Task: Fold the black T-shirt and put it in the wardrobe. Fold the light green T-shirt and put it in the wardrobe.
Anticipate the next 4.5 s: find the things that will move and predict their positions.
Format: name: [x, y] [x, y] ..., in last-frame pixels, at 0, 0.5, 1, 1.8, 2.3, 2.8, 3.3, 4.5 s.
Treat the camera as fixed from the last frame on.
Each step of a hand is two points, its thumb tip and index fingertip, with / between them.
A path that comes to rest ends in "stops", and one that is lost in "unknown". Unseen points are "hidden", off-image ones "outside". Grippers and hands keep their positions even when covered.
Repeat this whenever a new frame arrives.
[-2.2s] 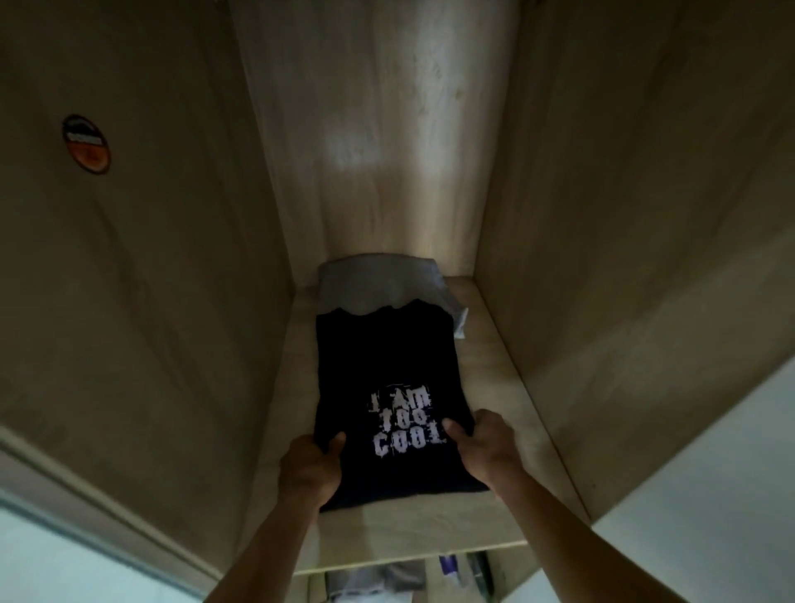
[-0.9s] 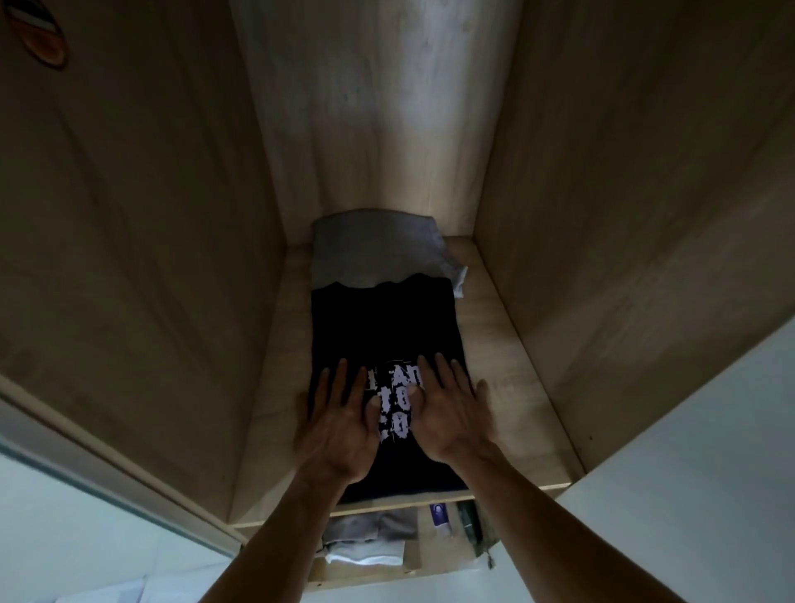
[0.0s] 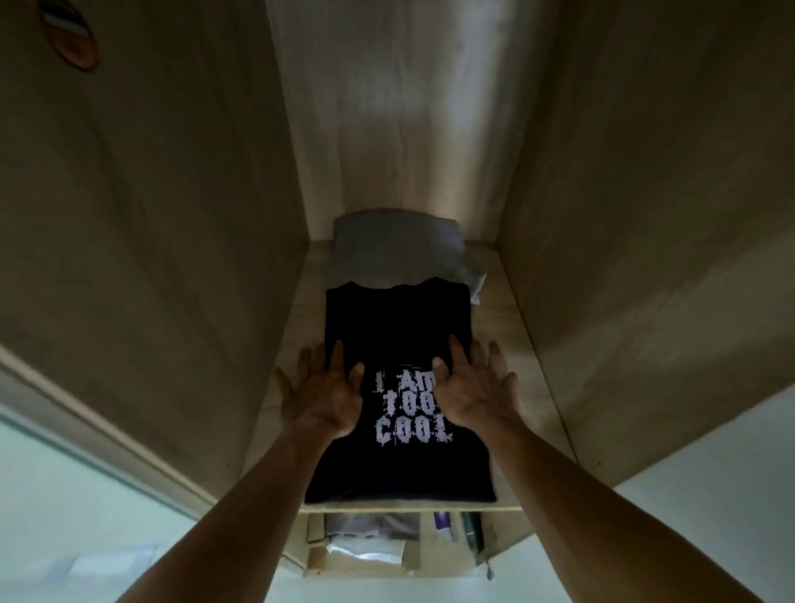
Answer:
left hand: [356, 361]/[336, 338] [186, 509]/[190, 452] unknown
right hand: [439, 357]/[455, 333] [414, 452]/[427, 413] unknown

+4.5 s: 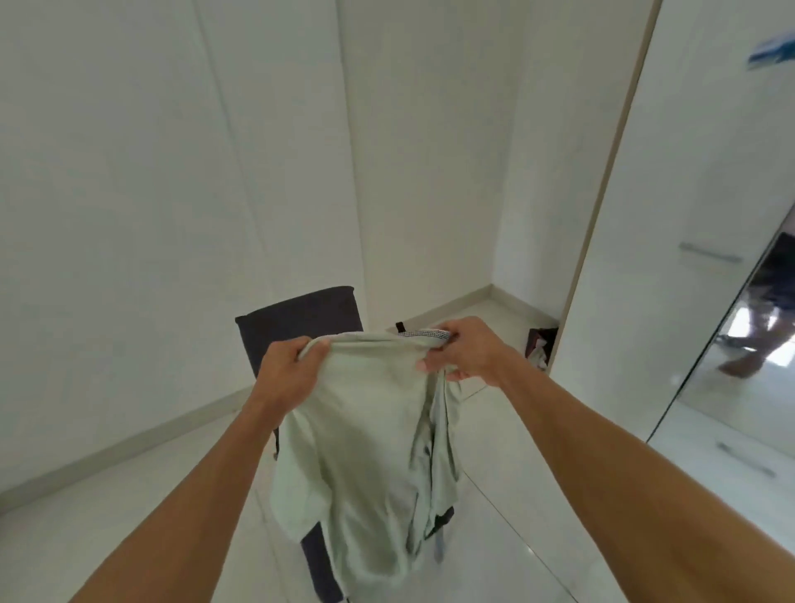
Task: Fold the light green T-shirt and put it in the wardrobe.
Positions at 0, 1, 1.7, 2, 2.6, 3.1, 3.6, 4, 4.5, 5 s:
light green T-shirt: [369, 448] [289, 513] [384, 531] [439, 549] [427, 553] [385, 505] [362, 465] [362, 480] [366, 487] [357, 485]
left hand: [324, 338]/[314, 370] [163, 384]/[158, 400] [180, 432]/[187, 444] [253, 499]/[247, 523] [263, 533]/[259, 546] [275, 505]/[272, 516] [275, 443]/[271, 456] [276, 447]/[276, 452] [307, 447]/[303, 449] [323, 458]/[316, 452]
right hand: [421, 371]/[427, 353] [394, 456]/[420, 443] [484, 398]/[504, 413] [511, 394]/[527, 408] [497, 404]/[503, 414] [444, 422]/[450, 428] [394, 387]/[397, 392] [386, 392]/[386, 397] [370, 412]/[373, 410] [371, 433]/[373, 422]

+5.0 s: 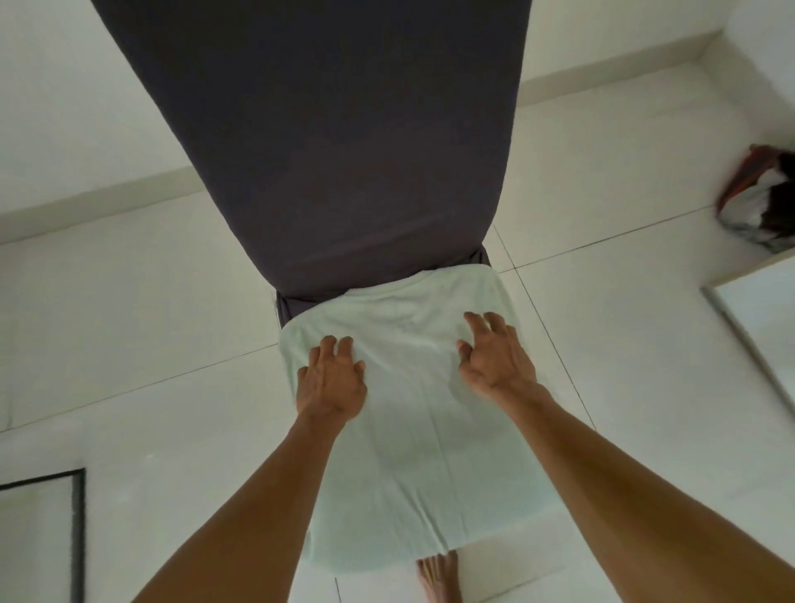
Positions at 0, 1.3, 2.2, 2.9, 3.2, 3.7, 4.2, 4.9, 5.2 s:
light green T-shirt: [420, 420] [420, 420] [389, 428] [410, 420] [424, 413] [445, 403] [442, 391] [435, 391] [443, 396]
left hand: [359, 359]/[347, 336] [284, 512]/[299, 478] [258, 466]/[251, 467] [301, 374]/[306, 372] [333, 342]/[347, 336] [420, 305]/[439, 281] [348, 335]/[348, 310] [339, 300]/[326, 314] [343, 307]/[332, 294]
right hand: [462, 339]/[469, 309] outside/[310, 600] outside/[317, 593] [326, 574]/[351, 592] [393, 569]/[398, 588] [515, 524]/[531, 507] [429, 385]/[453, 375] [447, 322]/[457, 330] [463, 316]/[472, 321]

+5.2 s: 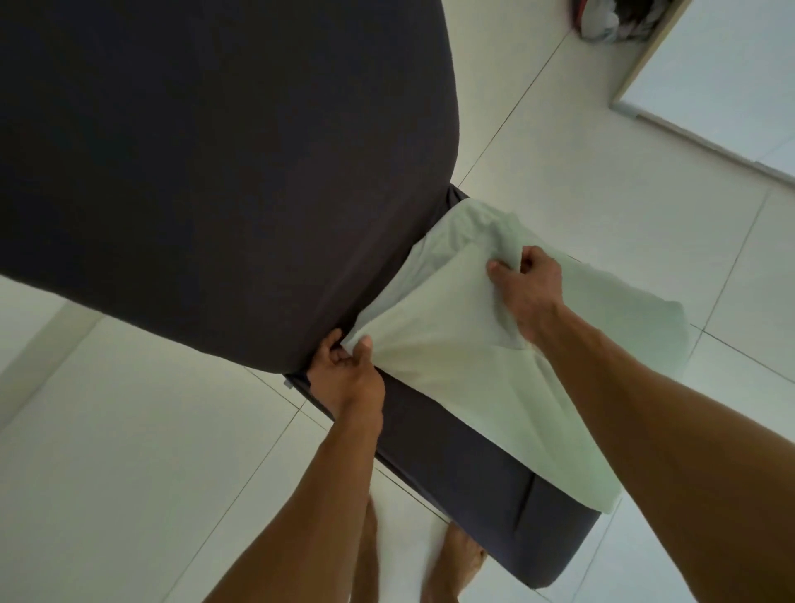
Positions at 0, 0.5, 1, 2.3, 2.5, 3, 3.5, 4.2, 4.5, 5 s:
left hand: [369, 339]/[344, 334] [349, 341]/[342, 352] [370, 344]/[338, 347] [449, 336]/[424, 293] [450, 339]/[425, 296] [451, 338]/[423, 294] [500, 262]/[482, 250] [374, 352]/[398, 329] [421, 309]/[415, 300] [448, 325]/[443, 311]
right hand: [491, 263]/[501, 261] [480, 269]/[503, 259] [563, 391]/[572, 369] [492, 311]/[511, 295] [502, 321]/[523, 300] [527, 304]/[534, 311] [532, 315]/[550, 323] [479, 432]/[485, 407] [518, 368]/[533, 369] [503, 382]/[533, 372]

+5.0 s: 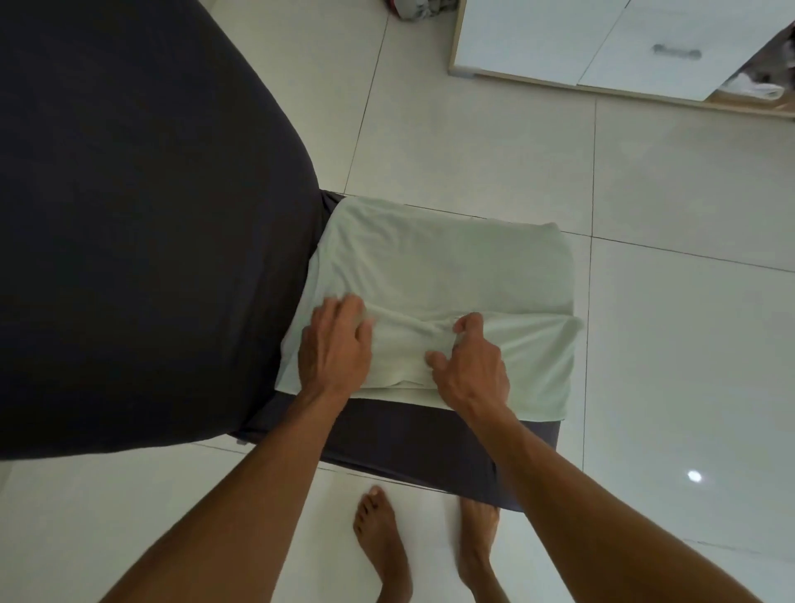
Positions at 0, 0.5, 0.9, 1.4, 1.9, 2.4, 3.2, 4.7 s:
light green T-shirt: [435, 313] [435, 313] [435, 313] [463, 310] [457, 307] [457, 307] [458, 303] [457, 330]
left hand: [367, 319]/[359, 309] [417, 340]/[399, 314] [519, 349]/[499, 328] [548, 342]/[531, 311] [554, 324]/[526, 306] [546, 289]/[522, 278] [508, 220]/[501, 223] [423, 335]/[422, 320]
right hand: [435, 348]/[456, 329] [502, 357]/[509, 354] [606, 364]/[605, 332] [614, 337]/[622, 344] [593, 320]/[581, 306] [584, 282]/[577, 263] [554, 216]/[560, 225] [538, 362]/[537, 338]

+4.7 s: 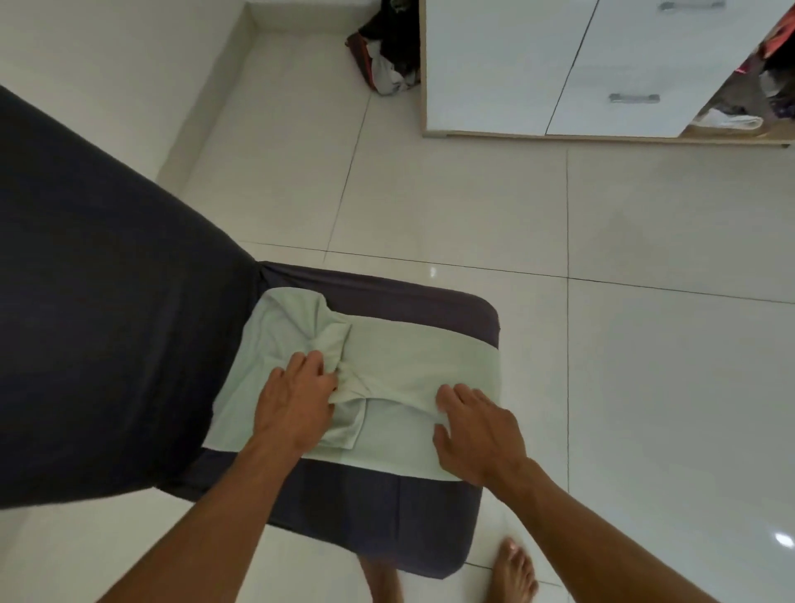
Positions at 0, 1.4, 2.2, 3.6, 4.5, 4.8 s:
light green T-shirt: [366, 388] [355, 384] [340, 383] [356, 398] [346, 394] [341, 396]
left hand: [326, 395]/[332, 379] [261, 359]/[266, 358] [263, 379]/[269, 387] [258, 310]/[264, 291] [269, 460]/[249, 484] [269, 453]/[258, 452]
right hand: [430, 420]/[436, 395] [297, 425]/[306, 379] [321, 422]/[325, 428] [376, 315]/[375, 316] [360, 446]/[366, 455] [364, 445]/[369, 434]

